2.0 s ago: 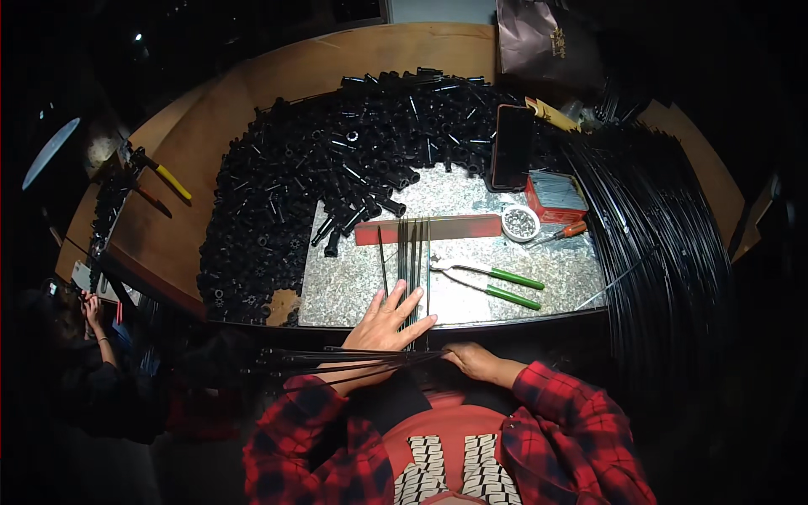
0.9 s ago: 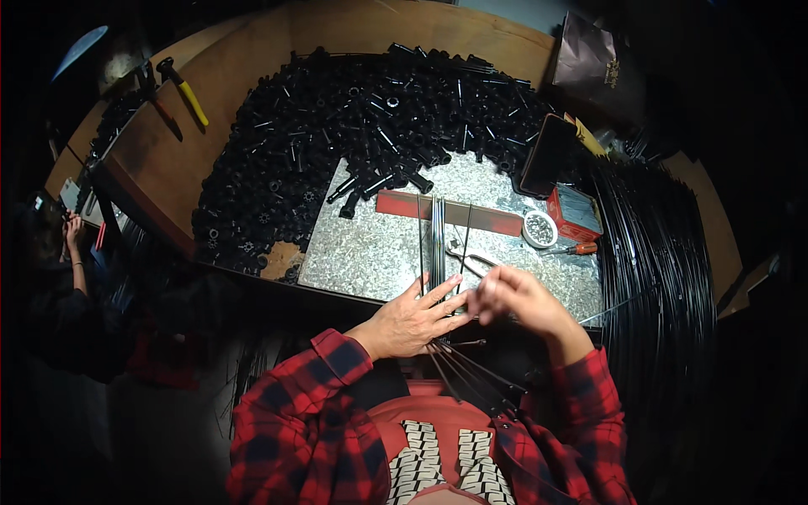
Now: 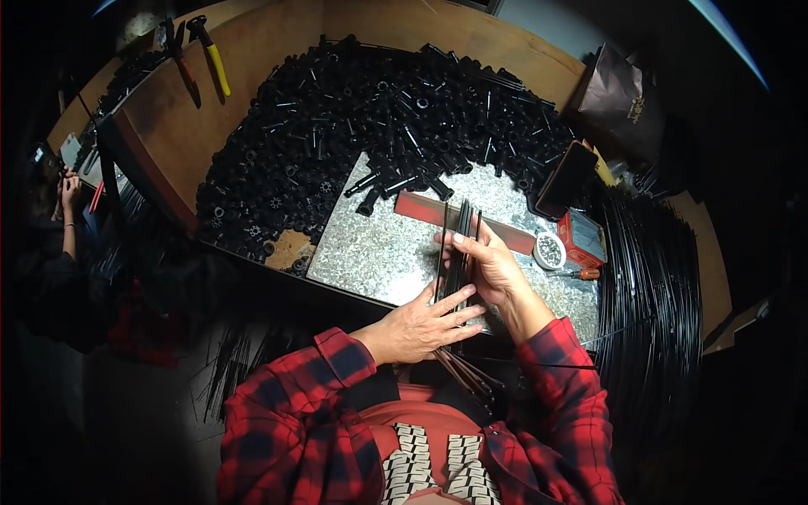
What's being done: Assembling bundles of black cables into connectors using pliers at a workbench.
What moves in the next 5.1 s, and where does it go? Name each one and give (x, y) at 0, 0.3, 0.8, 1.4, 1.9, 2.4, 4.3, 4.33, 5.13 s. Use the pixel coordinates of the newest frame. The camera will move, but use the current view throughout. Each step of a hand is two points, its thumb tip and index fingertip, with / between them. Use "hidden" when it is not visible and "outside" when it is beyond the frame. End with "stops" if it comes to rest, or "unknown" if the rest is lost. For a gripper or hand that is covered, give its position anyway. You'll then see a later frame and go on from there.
green-handled pliers: hidden hidden hidden (514, 286) (571, 300) stops
left hand: (443, 343)/(478, 327) (446, 349)/(478, 324) (451, 341)/(465, 298) (446, 344)/(467, 303) (446, 335)/(472, 295) (457, 338)/(471, 285) (445, 339)/(466, 284) stops
right hand: (455, 237)/(456, 218) (458, 229)/(456, 220) (460, 205)/(460, 206) (510, 294)/(513, 280) (503, 271)/(508, 248) (484, 250)/(496, 221) (587, 231)/(584, 230) (586, 232)/(583, 232) (537, 218)/(528, 204)

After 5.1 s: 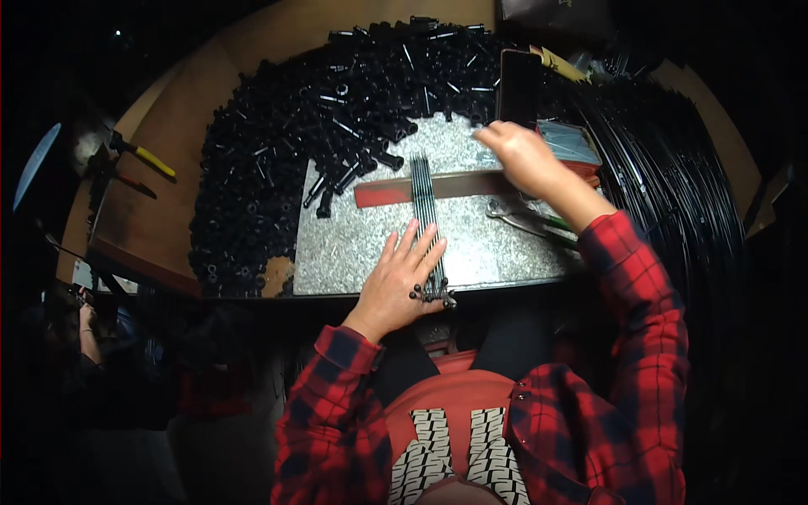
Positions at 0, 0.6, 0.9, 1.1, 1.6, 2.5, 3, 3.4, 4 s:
right hand: (498, 147)/(483, 138) (467, 168)/(450, 154) (464, 168)/(452, 158) (464, 169)/(451, 157) (461, 163)/(454, 156) (448, 161)/(449, 159) (474, 146)/(471, 143) (577, 145)/(575, 147) (582, 139)/(579, 134)

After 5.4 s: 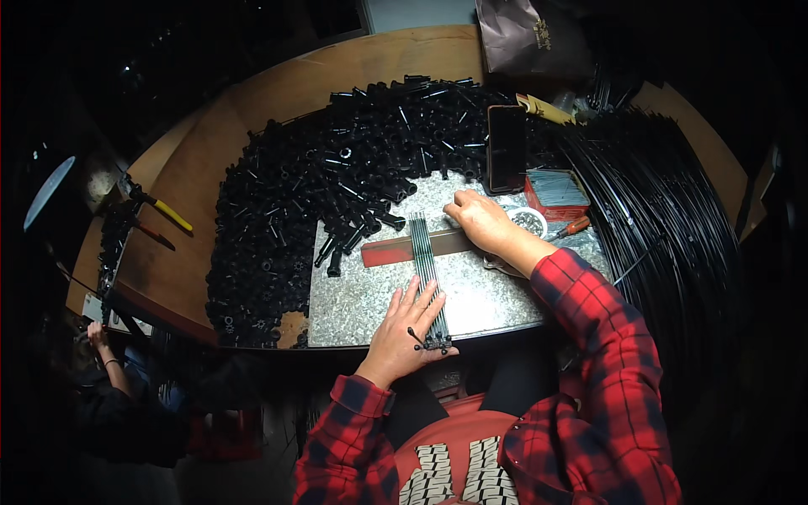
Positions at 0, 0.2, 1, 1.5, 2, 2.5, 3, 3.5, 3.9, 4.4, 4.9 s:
bundle of thin black rods: (427, 280) (427, 279) hidden hidden hidden hidden (427, 278) (427, 279) (429, 280) (411, 297) (416, 302)
thin silver wire: (436, 217) (441, 215) (434, 216) (431, 218) (430, 217) (428, 218) (424, 218) (419, 221) hidden hidden hidden
right hand: (457, 216)/(457, 214) (461, 214)/(461, 212) (454, 216)/(450, 211) (452, 215)/(449, 211) (451, 216)/(447, 211) (450, 215)/(444, 210) (447, 214)/(438, 207) (486, 200)/(459, 185) (566, 192)/(565, 190) (561, 176)/(559, 174) (512, 295)/(477, 289)

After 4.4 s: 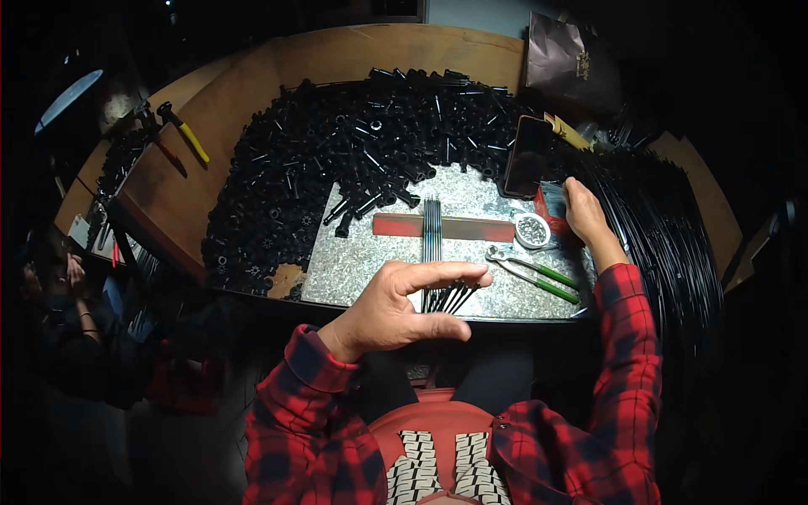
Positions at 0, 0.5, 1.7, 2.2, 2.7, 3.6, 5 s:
bundle of thin black rods: (432, 256) (436, 262) (435, 277) (434, 281) (439, 284) (391, 268) (460, 317)
thin silver wire: hidden (479, 264) (490, 277) (462, 285) (479, 274) hidden hidden
left hand: (468, 334)/(485, 268) (469, 279)/(474, 257) (474, 306)/(476, 279) (473, 321)/(479, 282) (446, 346)/(454, 286) (400, 242)/(405, 248) (406, 344)/(410, 339)
right hand: (570, 194)/(569, 191) (522, 274)/(497, 258) (526, 279)/(508, 265) (501, 296)/(484, 262) (480, 286)/(477, 271) (457, 311)/(443, 291) (438, 335)/(447, 333)

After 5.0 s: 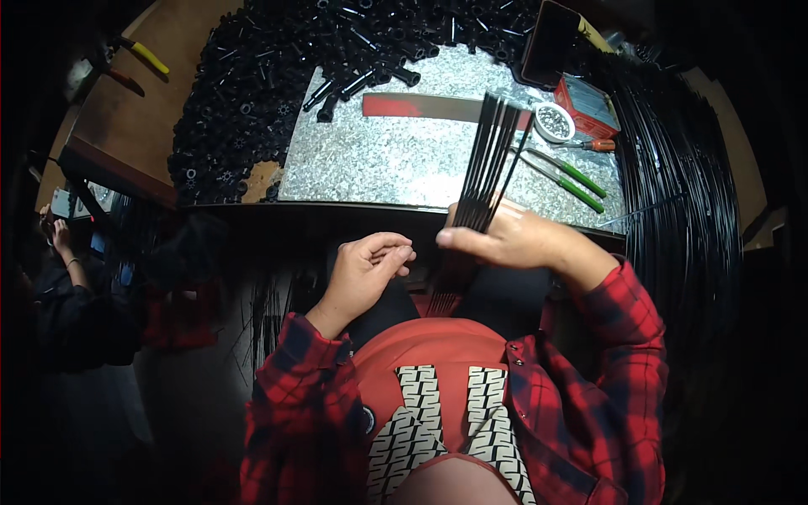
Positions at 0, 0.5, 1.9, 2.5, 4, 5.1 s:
bundle of thin black rods: (472, 215) (461, 227) (419, 221) (424, 218) (452, 239) (454, 229)
left hand: (403, 247)/(409, 241) (473, 159)/(463, 87) (397, 172)/(406, 169) (269, 102)/(271, 79) (279, 83)/(282, 77) (406, 162)/(399, 148)
right hand: (445, 236)/(455, 234) (433, 255)/(445, 246) (424, 217)/(423, 210) (422, 210)/(422, 220) (440, 213)/(437, 225) (446, 212)/(443, 220)

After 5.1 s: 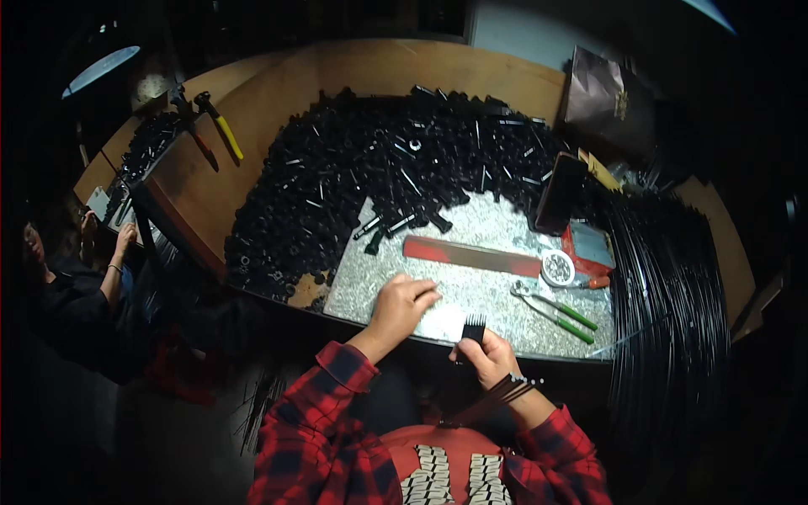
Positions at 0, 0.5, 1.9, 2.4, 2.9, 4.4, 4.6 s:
black plastic tube connector: hidden (445, 299) (457, 301) (456, 302) (457, 304) (453, 317) (455, 320)
left hand: (436, 296)/(432, 283) (443, 292)/(454, 277) (453, 296)/(462, 280) (452, 299)/(460, 283) (453, 300)/(461, 286) (449, 334)/(458, 316) (451, 338)/(459, 317)

